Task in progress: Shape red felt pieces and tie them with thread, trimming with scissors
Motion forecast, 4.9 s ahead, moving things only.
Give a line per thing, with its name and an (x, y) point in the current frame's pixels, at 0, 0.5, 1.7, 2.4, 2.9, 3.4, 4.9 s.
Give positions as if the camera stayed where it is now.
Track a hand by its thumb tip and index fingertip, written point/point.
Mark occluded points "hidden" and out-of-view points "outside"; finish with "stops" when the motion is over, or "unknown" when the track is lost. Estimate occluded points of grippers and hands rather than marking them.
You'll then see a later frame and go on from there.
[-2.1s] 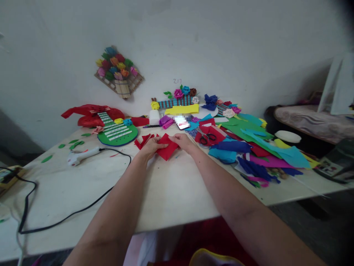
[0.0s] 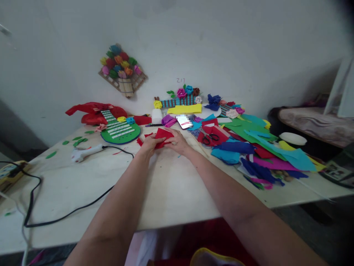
red felt piece: (163, 137) (164, 137) (165, 136) (166, 135) (166, 136) (167, 137) (174, 135)
right hand: (165, 145)/(164, 143) (166, 143)/(168, 144) (173, 135)/(172, 136) (171, 138)/(171, 139) (171, 137)/(175, 139) (172, 136)/(172, 135) (175, 134)/(176, 133)

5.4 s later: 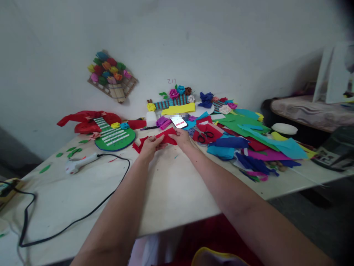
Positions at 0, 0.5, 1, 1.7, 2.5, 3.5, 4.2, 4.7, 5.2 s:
red felt piece: (168, 137) (166, 137) (166, 137) (165, 137) (166, 137) (169, 147) (167, 141) stops
left hand: (164, 137)/(164, 137) (166, 138)/(166, 141) (167, 138)/(168, 142) (172, 144)/(171, 147) (164, 136)/(165, 137) (166, 141)/(164, 145) (165, 140)/(161, 136) (166, 142)/(164, 138) (165, 141)/(163, 135)
right hand: (168, 135)/(170, 133) (167, 135)/(168, 133) (167, 134)/(168, 132) (168, 134)/(169, 132) (167, 134)/(168, 131) (167, 145)/(169, 144) (167, 139)/(170, 140) (168, 139)/(168, 139) (167, 140)/(167, 136)

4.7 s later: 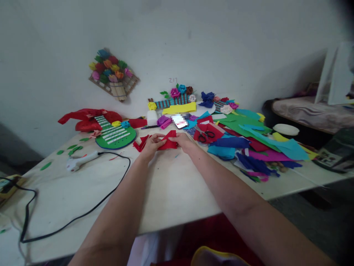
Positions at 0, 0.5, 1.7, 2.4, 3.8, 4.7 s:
red felt piece: (169, 141) (168, 141) (168, 136) (163, 134) stops
left hand: (167, 141)/(164, 137) (165, 140)/(163, 134) (166, 140)/(167, 134) (156, 139)/(161, 133) (164, 143)/(165, 137) (162, 137)/(163, 137)
right hand: (169, 139)/(169, 138) (167, 139)/(168, 135) (169, 135)/(170, 131) (177, 135)/(174, 124) (168, 139)/(168, 139) (177, 133)/(176, 129)

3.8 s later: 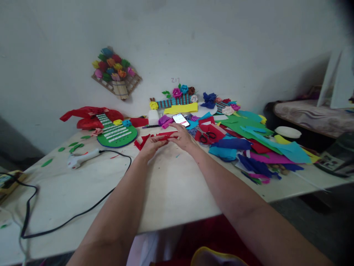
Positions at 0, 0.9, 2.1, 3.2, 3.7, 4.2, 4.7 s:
left hand: (165, 142)/(167, 137) (163, 137)/(165, 136) (166, 136)/(162, 129) (164, 136)/(164, 141) (161, 135)/(164, 138) (168, 143)/(167, 144) (168, 142)/(168, 144)
right hand: (169, 139)/(169, 139) (178, 133)/(178, 129) (171, 135)/(171, 134) stops

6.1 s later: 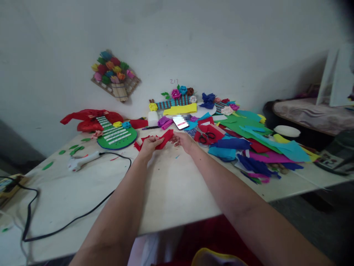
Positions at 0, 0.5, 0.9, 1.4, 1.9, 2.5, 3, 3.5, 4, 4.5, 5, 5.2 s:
red felt piece: (166, 138) (166, 140) (167, 140) (167, 140) (166, 139) (166, 142) (167, 144) (168, 146) (167, 142) stops
left hand: (164, 140)/(160, 143) (166, 141)/(161, 144) (167, 142)/(163, 144) (167, 143)/(163, 144) (165, 139)/(163, 142) (166, 140)/(163, 143) (167, 143)/(164, 144) (169, 146)/(165, 147) (166, 141)/(162, 144) stops
right hand: (173, 132)/(171, 138) (170, 136)/(171, 139) (169, 137)/(169, 139) (167, 138)/(170, 141) (166, 139)/(169, 143) (166, 141)/(170, 144) (167, 138)/(171, 142) (168, 138)/(172, 143) (167, 137)/(169, 143) (165, 139)/(169, 143) stops

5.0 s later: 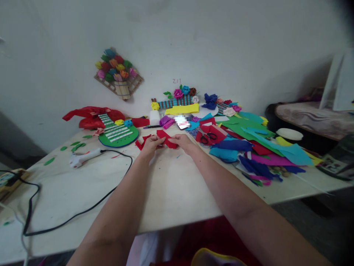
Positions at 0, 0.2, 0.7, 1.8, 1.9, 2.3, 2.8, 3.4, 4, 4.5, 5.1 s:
right hand: (168, 139)/(170, 141) (168, 141)/(171, 142) (167, 142)/(170, 142) (171, 136)/(172, 139) (171, 139)/(172, 139) (171, 139)/(172, 137) (173, 139)/(171, 136) (174, 139)/(171, 137) (175, 135)/(172, 137) (171, 139)/(170, 135) (172, 139)/(171, 138)

